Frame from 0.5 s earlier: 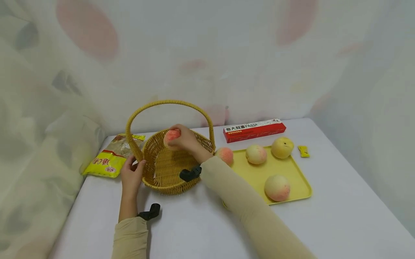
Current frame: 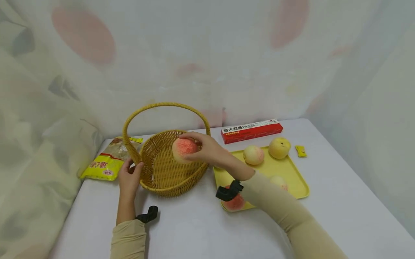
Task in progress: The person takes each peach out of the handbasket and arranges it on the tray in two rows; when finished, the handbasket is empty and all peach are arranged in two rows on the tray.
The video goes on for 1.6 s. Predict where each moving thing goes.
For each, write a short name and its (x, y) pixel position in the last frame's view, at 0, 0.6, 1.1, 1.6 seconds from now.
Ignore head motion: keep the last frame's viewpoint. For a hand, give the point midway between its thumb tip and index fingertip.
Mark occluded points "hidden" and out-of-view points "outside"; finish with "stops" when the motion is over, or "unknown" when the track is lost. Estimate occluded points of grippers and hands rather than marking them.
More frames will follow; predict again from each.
pink and yellow peach: (185, 150) (275, 161) (300, 181) (303, 184)
right hand: (177, 148) (272, 160) (297, 177) (297, 181)

